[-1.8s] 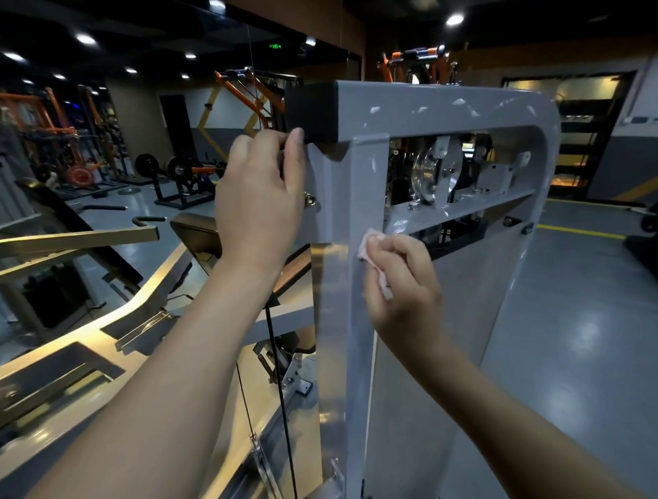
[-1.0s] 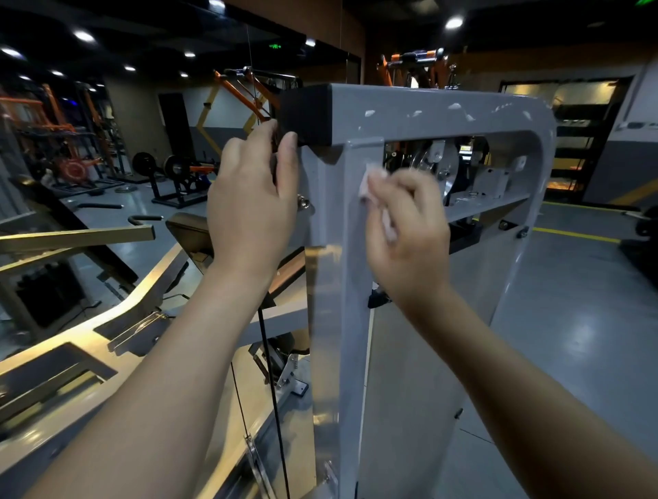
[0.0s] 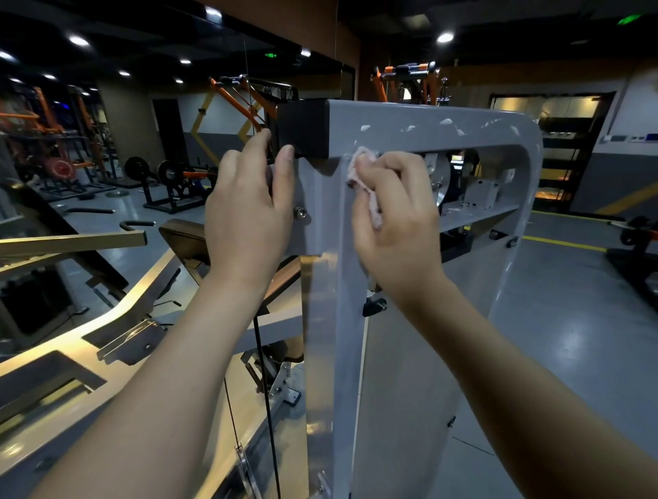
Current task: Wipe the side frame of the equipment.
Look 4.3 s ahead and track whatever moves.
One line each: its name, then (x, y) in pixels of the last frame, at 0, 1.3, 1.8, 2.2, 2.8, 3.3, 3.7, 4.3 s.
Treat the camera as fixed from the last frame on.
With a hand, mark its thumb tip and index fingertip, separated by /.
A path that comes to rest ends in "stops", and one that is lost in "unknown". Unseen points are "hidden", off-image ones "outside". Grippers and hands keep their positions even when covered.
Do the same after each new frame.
small pale pink cloth: (361, 173) (355, 140) (377, 113) (337, 137) (349, 134) (339, 133) (402, 163) (398, 142)
left hand: (282, 151)/(265, 133) (280, 150)/(255, 126) (281, 151)/(256, 127) (280, 150)/(254, 126) (279, 152)/(260, 128) (281, 151)/(280, 126) (349, 67)/(350, 99) (345, 71)/(327, 56)
right hand: (375, 184)/(371, 165) (369, 157)/(363, 137) (382, 124)/(379, 113) (354, 155)/(346, 133) (363, 144)/(359, 135) (354, 148)/(344, 128) (414, 177)/(405, 155) (407, 157)/(398, 138)

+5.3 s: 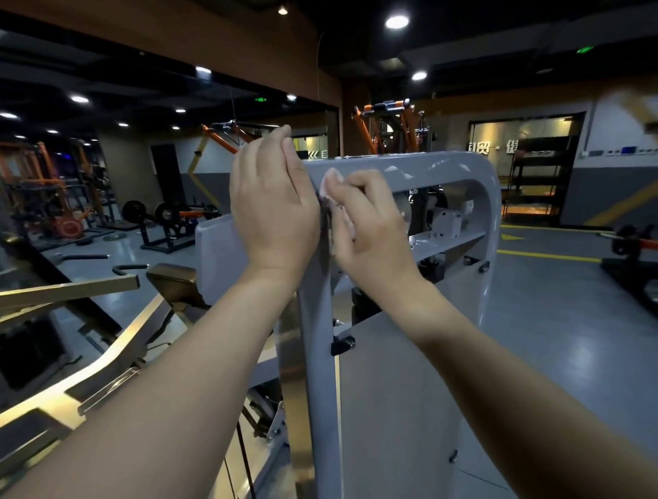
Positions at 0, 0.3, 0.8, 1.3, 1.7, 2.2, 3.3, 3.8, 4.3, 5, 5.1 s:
small pale pink cloth: (330, 187) (339, 186) (388, 185) (346, 184) (376, 186) (423, 177) (415, 182) (428, 177) (439, 178) (386, 310) (389, 324)
left hand: (281, 146)/(282, 133) (282, 143)/(281, 130) (306, 223)/(257, 183) (308, 225)/(260, 184) (308, 228)/(261, 186) (307, 227)/(260, 185) (308, 231)/(260, 187) (307, 232)/(260, 188) (307, 232)/(261, 187) (341, 334)/(344, 319) (371, 328)/(364, 318)
right hand: (340, 197)/(334, 183) (341, 204)/(339, 179) (390, 186)/(388, 179) (354, 182)/(352, 179) (381, 181)/(379, 178) (421, 167)/(417, 168) (422, 179)/(417, 181) (422, 168)/(417, 175) (440, 168)/(433, 173) (389, 279)/(382, 276) (386, 297)/(384, 294)

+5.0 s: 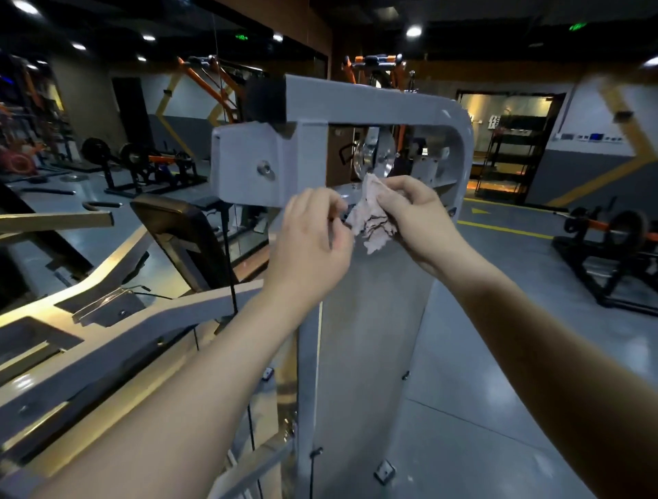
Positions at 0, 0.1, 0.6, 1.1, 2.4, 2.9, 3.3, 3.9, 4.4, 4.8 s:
small pale pink cloth: (370, 214) (372, 222) (451, 225) (485, 218) (450, 115) (444, 116) (453, 121) (464, 118) (471, 140) (471, 142)
left hand: (335, 222)/(338, 211) (359, 220)/(354, 213) (419, 203)/(423, 222) (477, 212)/(469, 215) (414, 151)/(407, 114) (409, 153)/(407, 113) (423, 145)/(426, 107) (420, 154)/(429, 108) (443, 165)/(446, 118) (445, 180)/(457, 140)
right hand: (376, 187)/(369, 187) (371, 203)/(369, 202) (464, 198)/(458, 209) (489, 210)/(492, 197) (449, 127)/(453, 110) (441, 131)/(446, 112) (449, 134)/(453, 110) (456, 138)/(464, 113) (463, 151)/(471, 131) (465, 158)/(473, 132)

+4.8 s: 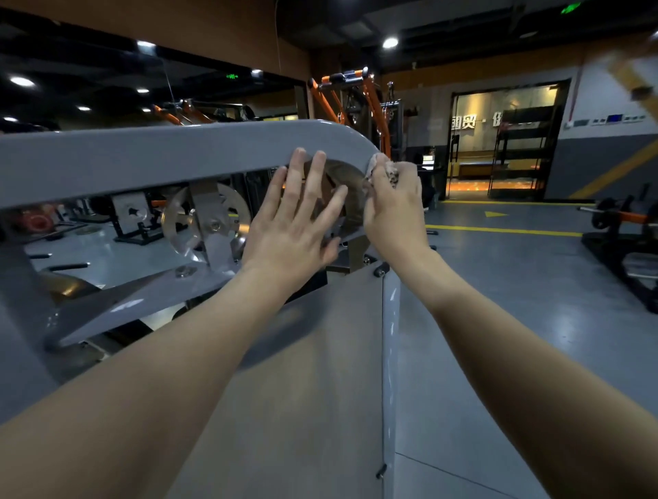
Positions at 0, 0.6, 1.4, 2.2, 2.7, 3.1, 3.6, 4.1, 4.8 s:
small pale pink cloth: (380, 172) (389, 197) (386, 179) (384, 180) (397, 216) (401, 213) (394, 181) (395, 191) (394, 202)
left hand: (340, 237)/(341, 178) (345, 242)/(340, 173) (350, 238)/(339, 174) (360, 234)/(337, 175) stops
right hand: (376, 196)/(381, 157) (388, 224)/(386, 181) (387, 209)/(382, 173) (391, 201)/(389, 168) (396, 230)/(387, 207) (402, 226)/(388, 211) (395, 207)/(386, 176) (399, 213)/(388, 187) (400, 227)/(388, 200)

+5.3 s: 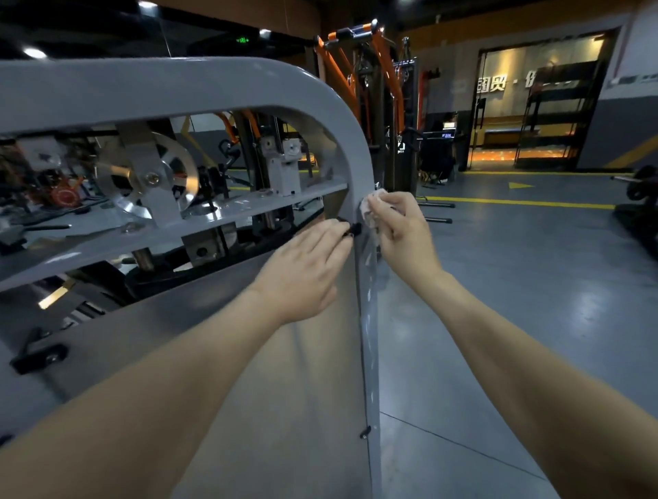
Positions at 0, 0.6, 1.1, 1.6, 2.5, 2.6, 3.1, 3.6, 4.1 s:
small pale pink cloth: (371, 206) (372, 193) (374, 245) (375, 276) (373, 281) (371, 249) (372, 270) (372, 251) (373, 283)
left hand: (331, 281)/(339, 237) (342, 278)/(327, 218) stops
right hand: (377, 215)/(371, 199) (382, 209)/(370, 190) (374, 254)/(362, 247) (374, 290)/(362, 275) (373, 293)/(354, 288) (376, 261)/(364, 248) (379, 283)/(366, 278) (384, 263)/(373, 258) (380, 298)/(370, 295)

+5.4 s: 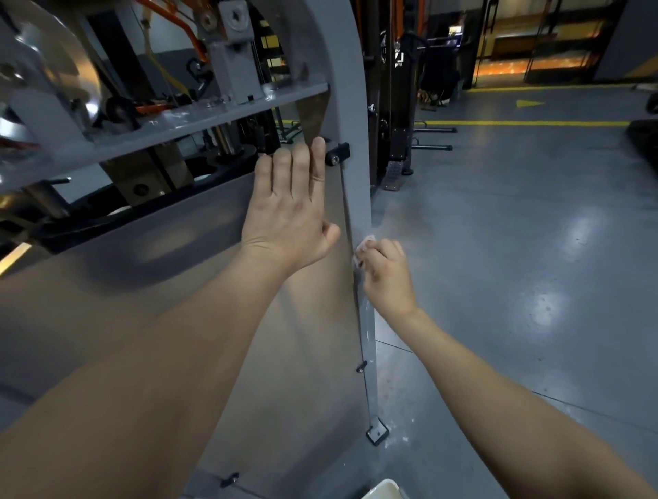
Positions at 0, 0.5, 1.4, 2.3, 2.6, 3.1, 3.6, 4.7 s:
small pale pink cloth: (363, 250) (370, 279) (303, 370) (343, 381) (387, 353) (411, 347) (416, 362) (398, 333)
left hand: (330, 217)/(308, 138) (332, 221)/(307, 140) (270, 373)/(271, 383) (295, 376)/(301, 352) (376, 376)/(366, 359) (381, 348)/(390, 354) (421, 372)/(412, 367) (379, 327)/(390, 324)
right hand: (377, 264)/(364, 263) (378, 292)/(364, 290) (335, 340)/(334, 354) (361, 339)/(360, 336) (406, 362)/(386, 339) (419, 309)/(444, 337) (425, 328)/(420, 310) (392, 336)/(394, 327)

